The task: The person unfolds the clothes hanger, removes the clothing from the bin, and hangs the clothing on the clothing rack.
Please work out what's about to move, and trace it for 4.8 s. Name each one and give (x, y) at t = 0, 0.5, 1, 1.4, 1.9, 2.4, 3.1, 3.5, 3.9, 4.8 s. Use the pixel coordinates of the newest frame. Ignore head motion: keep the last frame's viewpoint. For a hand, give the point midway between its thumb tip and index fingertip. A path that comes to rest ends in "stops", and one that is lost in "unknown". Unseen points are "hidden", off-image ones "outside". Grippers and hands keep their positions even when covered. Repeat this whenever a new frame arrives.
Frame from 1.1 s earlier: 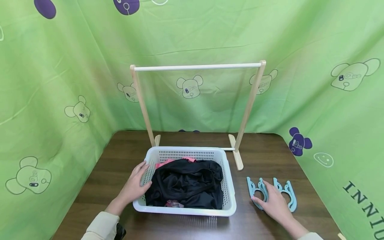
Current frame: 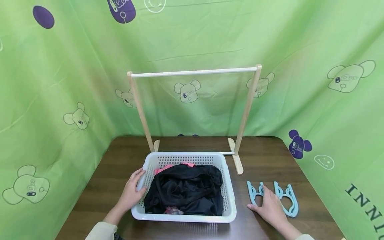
light blue folding hanger: (256, 193) (255, 193) (257, 178) (248, 168) (233, 167) (218, 173) (215, 176) (216, 187) (215, 187) (214, 183)
left hand: (156, 179) (156, 179) (156, 178) (159, 172) (187, 169) (210, 164) (214, 170) (216, 173) (216, 173) (199, 163)
right hand: (266, 196) (268, 194) (268, 180) (260, 170) (244, 168) (229, 173) (224, 175) (226, 165) (227, 167) (246, 163)

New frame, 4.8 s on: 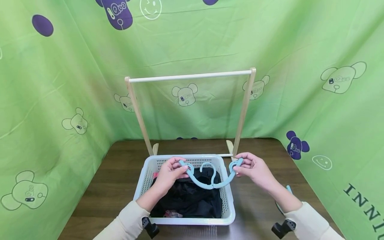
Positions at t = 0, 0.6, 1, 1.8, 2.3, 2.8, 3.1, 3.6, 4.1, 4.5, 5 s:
light blue folding hanger: (212, 184) (209, 170) (208, 164) (206, 155) (206, 154) (207, 157) (207, 157) (207, 157) (205, 156) stops
left hand: (197, 165) (189, 163) (190, 163) (192, 165) (192, 164) (193, 166) (193, 166) (193, 165) (191, 165) (190, 165) (188, 164)
right hand: (244, 164) (248, 165) (248, 164) (246, 166) (245, 164) (241, 164) (241, 165) (245, 160) (250, 158) stops

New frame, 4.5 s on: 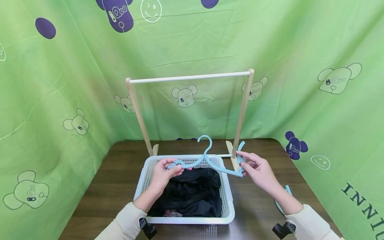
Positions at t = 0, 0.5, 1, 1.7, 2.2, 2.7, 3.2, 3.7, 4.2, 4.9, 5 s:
left hand: (189, 165) (188, 163) (187, 164) (185, 163) (185, 164) (189, 164) (188, 163) (191, 164) (184, 159) (180, 156) (179, 156)
right hand: (249, 158) (251, 159) (248, 166) (250, 168) (251, 168) (253, 167) (252, 168) (245, 171) (246, 172) (248, 169) (249, 168)

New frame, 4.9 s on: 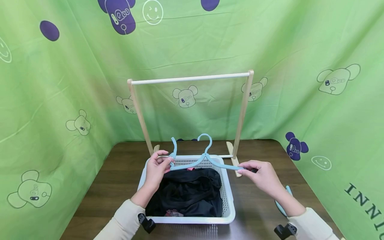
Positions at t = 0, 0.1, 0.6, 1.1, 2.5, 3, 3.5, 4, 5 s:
light blue folding hanger: (206, 155) (206, 155) (207, 154) (210, 151) (208, 151) (208, 152) (207, 153) (211, 154) (215, 158)
left hand: (180, 156) (180, 156) (181, 155) (183, 158) (183, 163) (184, 162) (182, 163) (186, 164) (188, 165)
right hand: (248, 169) (249, 168) (251, 167) (253, 166) (251, 165) (251, 165) (247, 162) (236, 155) (227, 157)

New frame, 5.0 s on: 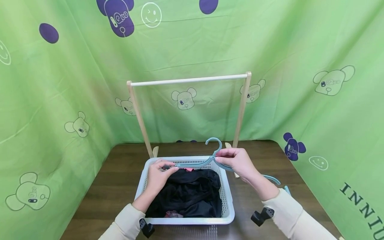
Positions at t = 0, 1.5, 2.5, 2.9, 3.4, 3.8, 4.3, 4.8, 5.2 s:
light blue folding hanger: (214, 158) (228, 157) (231, 159) (233, 159) (234, 160) stops
left hand: (187, 166) (176, 166) (173, 178) (175, 182) (173, 180) (173, 180) (174, 177) (175, 176) (175, 172)
right hand: (226, 157) (239, 156) (242, 158) (244, 158) (244, 159) (246, 160) stops

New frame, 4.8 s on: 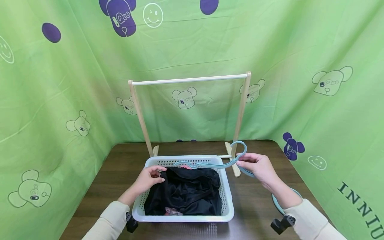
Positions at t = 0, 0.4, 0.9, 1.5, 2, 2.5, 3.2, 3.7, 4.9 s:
left hand: (176, 175) (175, 171) (176, 169) (179, 166) (181, 164) (182, 162) (183, 164) (190, 164) (196, 166)

